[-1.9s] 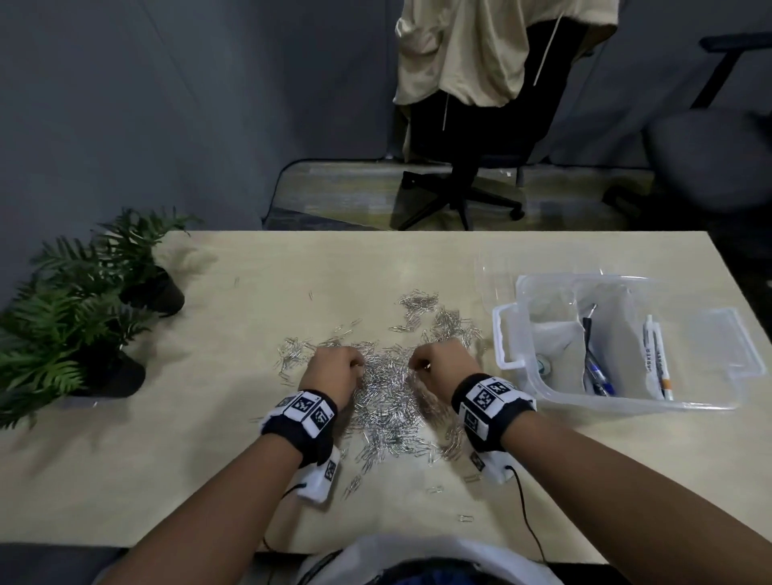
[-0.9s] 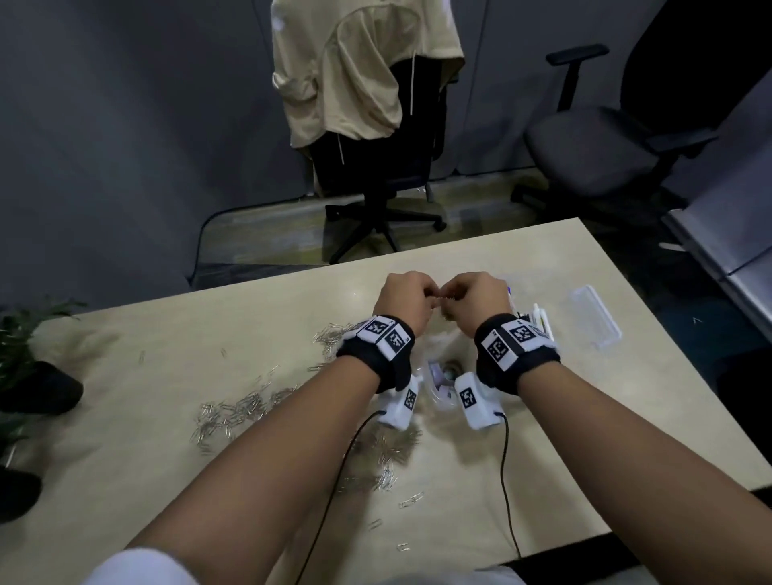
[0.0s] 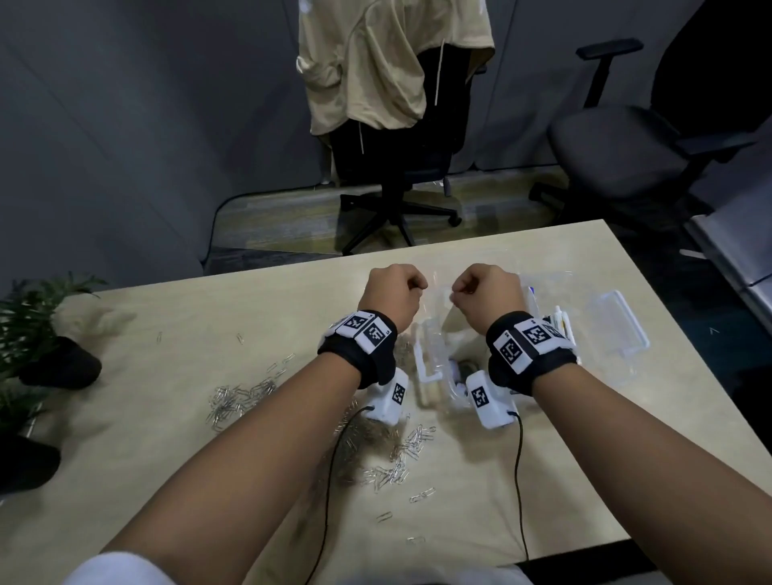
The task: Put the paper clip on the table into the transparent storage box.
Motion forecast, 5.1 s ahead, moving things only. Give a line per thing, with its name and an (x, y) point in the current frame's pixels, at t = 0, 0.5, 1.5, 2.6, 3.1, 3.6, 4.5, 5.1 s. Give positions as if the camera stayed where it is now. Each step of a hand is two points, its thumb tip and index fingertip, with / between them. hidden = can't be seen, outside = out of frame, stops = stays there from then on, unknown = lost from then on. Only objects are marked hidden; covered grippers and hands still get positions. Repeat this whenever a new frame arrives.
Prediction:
pile of silver paper clips: (362, 440) (362, 440) (334, 434) (370, 443) (370, 443) (311, 435) (314, 431) (374, 455)
left hand: (410, 289)/(424, 290) (319, 402)/(320, 381) (290, 418)/(301, 415) (457, 293)/(464, 290) (367, 321)/(371, 320) (272, 481)/(259, 440) (276, 465)/(277, 452) (278, 450)/(284, 445)
right hand: (458, 294)/(456, 294) (350, 398)/(350, 394) (371, 415)/(362, 420) (475, 293)/(467, 287) (397, 330)/(390, 331) (375, 458)/(385, 417) (368, 453)/(366, 444) (370, 420)/(358, 431)

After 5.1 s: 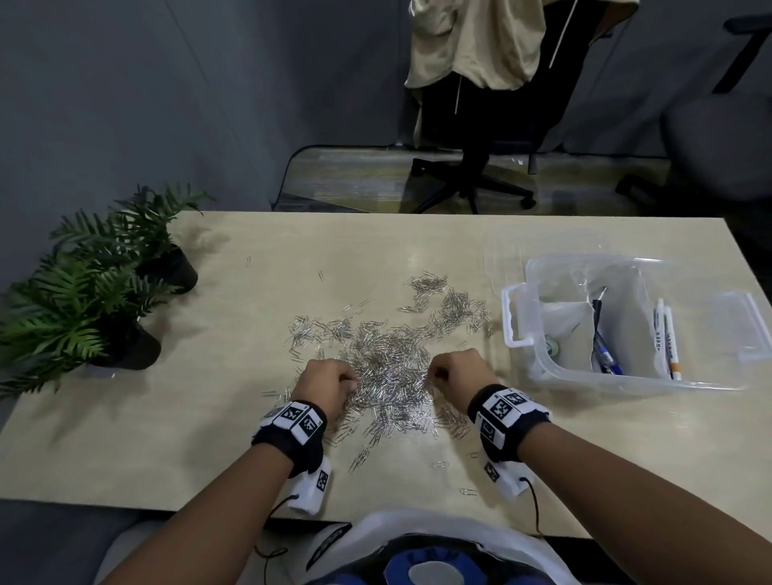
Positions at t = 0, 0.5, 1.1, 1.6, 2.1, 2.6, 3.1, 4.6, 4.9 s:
pile of silver paper clips: (391, 380) (391, 380) (391, 380) (391, 380) (374, 372) (379, 379) (407, 393) stops
left hand: (352, 382)/(358, 379) (493, 270)/(497, 268) (542, 258)/(550, 258) (373, 312)/(380, 310) (348, 382)/(344, 336) (344, 360)/(351, 360) (344, 346)/(358, 343) (500, 244)/(512, 248) (383, 285)/(385, 278)
right hand: (444, 372)/(431, 381) (546, 270)/(537, 268) (588, 257)/(576, 255) (439, 310)/(432, 309) (406, 394)/(413, 355) (416, 377)/(407, 366) (413, 349)/(411, 346) (548, 253)/(541, 257) (434, 274)/(436, 270)

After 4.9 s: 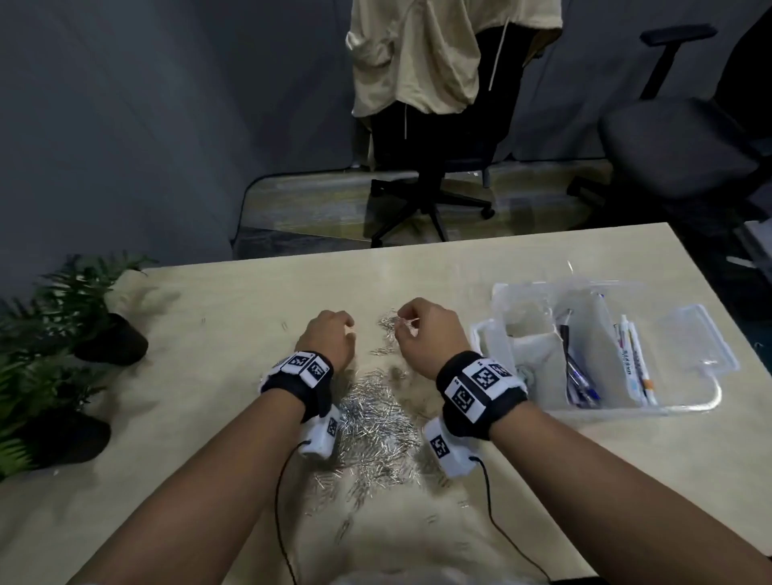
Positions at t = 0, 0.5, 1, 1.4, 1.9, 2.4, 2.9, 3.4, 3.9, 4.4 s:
pile of silver paper clips: (374, 428) (374, 428) (368, 432) (361, 435) (367, 421) (365, 421) (369, 419) (390, 431) stops
small bunch of paper clips: hidden hidden hidden hidden hidden hidden hidden hidden (395, 331) (528, 304)
left hand: (349, 333)/(351, 324) (255, 334)/(237, 317) (269, 333)/(245, 312) (334, 367)/(316, 333) (315, 396)/(296, 366) (330, 416)/(319, 382) (330, 419)/(332, 404) (323, 402)/(332, 399) (372, 327)/(378, 320) (511, 303)/(520, 299)
right hand: (399, 323)/(400, 316) (391, 328)/(417, 298) (371, 353)/(390, 318) (362, 390)/(375, 345) (403, 393)/(415, 359) (394, 412)/(392, 383) (399, 426)/(392, 407) (404, 388)/(394, 386) (420, 340)/(413, 336) (546, 315)/(538, 311)

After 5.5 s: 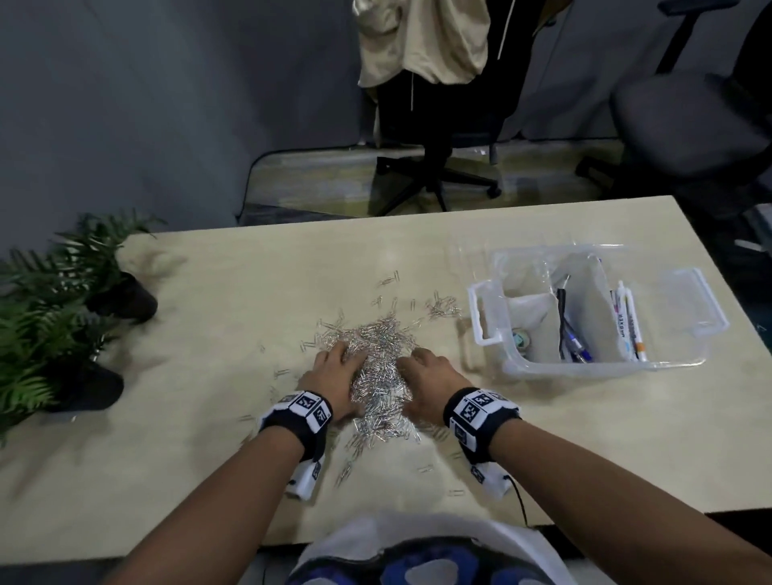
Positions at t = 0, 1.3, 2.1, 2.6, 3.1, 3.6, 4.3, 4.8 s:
pile of silver paper clips: (379, 376) (414, 391) (414, 391) (370, 377) (362, 382) (368, 379) (402, 396) (402, 396)
left hand: (366, 411)/(367, 348) (385, 292)/(387, 289) (485, 254)/(492, 258) (358, 392)/(349, 342) (345, 391)/(344, 363) (331, 369)/(342, 366) (367, 318)/(381, 317) (485, 244)/(490, 242)
right hand: (405, 409)/(402, 367) (419, 297)/(417, 294) (523, 263)/(518, 265) (389, 367)/(388, 336) (390, 389)/(378, 370) (403, 357)/(391, 360) (425, 302)/(419, 299) (535, 252)/(529, 249)

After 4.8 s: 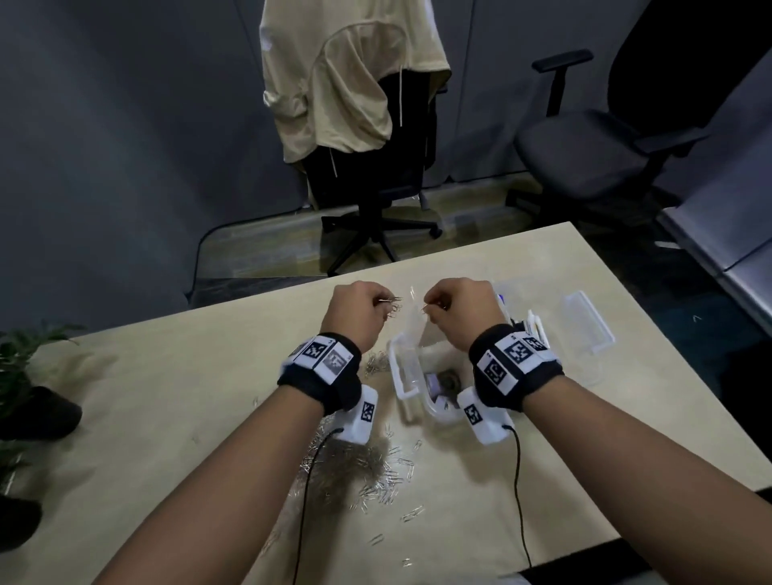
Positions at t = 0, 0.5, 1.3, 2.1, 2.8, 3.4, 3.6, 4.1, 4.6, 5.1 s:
pile of silver paper clips: (359, 470) (359, 470) (359, 470) (313, 445) (319, 448) (339, 463) stops
small bunch of paper clips: (393, 304) (431, 306) hidden hidden hidden hidden hidden hidden hidden hidden
small bunch of paper clips: hidden hidden hidden hidden hidden hidden (304, 393) (416, 305) hidden hidden
left hand: (386, 303)/(392, 300) (416, 304)/(427, 304) (415, 303)/(423, 304) (288, 480)/(286, 437) (269, 478)/(280, 472) (262, 453)/(276, 453) (279, 406)/(289, 402) (385, 308)/(393, 305) (409, 304)/(412, 303) (300, 398)/(309, 385)
right hand: (431, 304)/(427, 301) (447, 311)/(437, 308) (438, 315)/(430, 312) (334, 440)/(330, 426) (358, 461)/(352, 453) (336, 423)/(329, 431) (325, 382)/(319, 385) (435, 299)/(430, 299) (438, 305)/(429, 304) (342, 364)/(339, 364)

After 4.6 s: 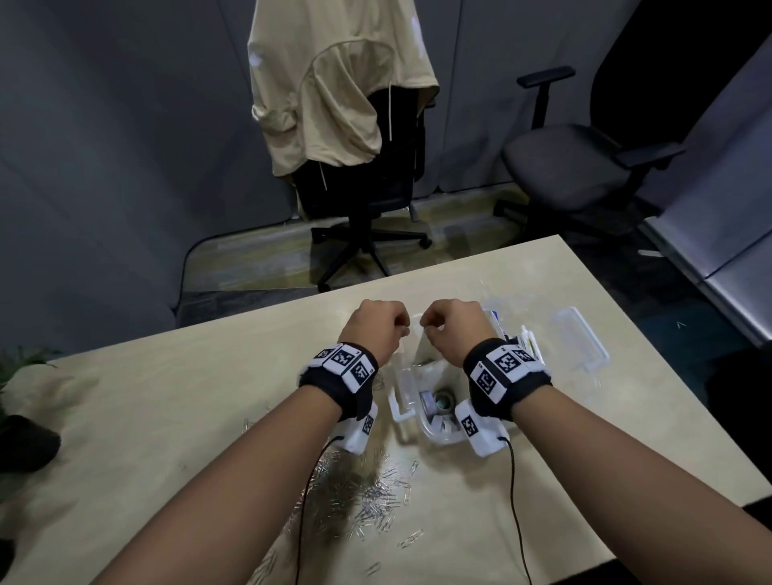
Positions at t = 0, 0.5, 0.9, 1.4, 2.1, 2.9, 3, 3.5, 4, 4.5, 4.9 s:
pile of silver paper clips: (353, 495) (353, 495) (315, 473) (328, 471) (351, 481) (351, 481) (351, 481) (351, 481) (311, 475) (312, 474) (295, 484)
small bunch of paper clips: hidden hidden hidden hidden (288, 431) (424, 330) (422, 327) hidden hidden hidden hidden
left hand: (404, 324)/(406, 322) (292, 421)/(302, 407) (293, 530)/(275, 443) (274, 481)/(278, 469) (263, 442)/(269, 437) (420, 331)/(419, 323) (423, 328)/(421, 317) (324, 362)/(332, 358) (273, 549)/(257, 478) (273, 498)/(273, 479) (258, 474)/(264, 471)
right hand: (433, 324)/(424, 323) (337, 387)/(333, 386) (323, 500)/(320, 438) (324, 470)/(316, 462) (310, 424)/(304, 426) (430, 333)/(427, 331) (432, 331)/(426, 326) (365, 357)/(359, 362) (311, 476)/(302, 445) (320, 479)/(312, 468) (320, 456)/(314, 461)

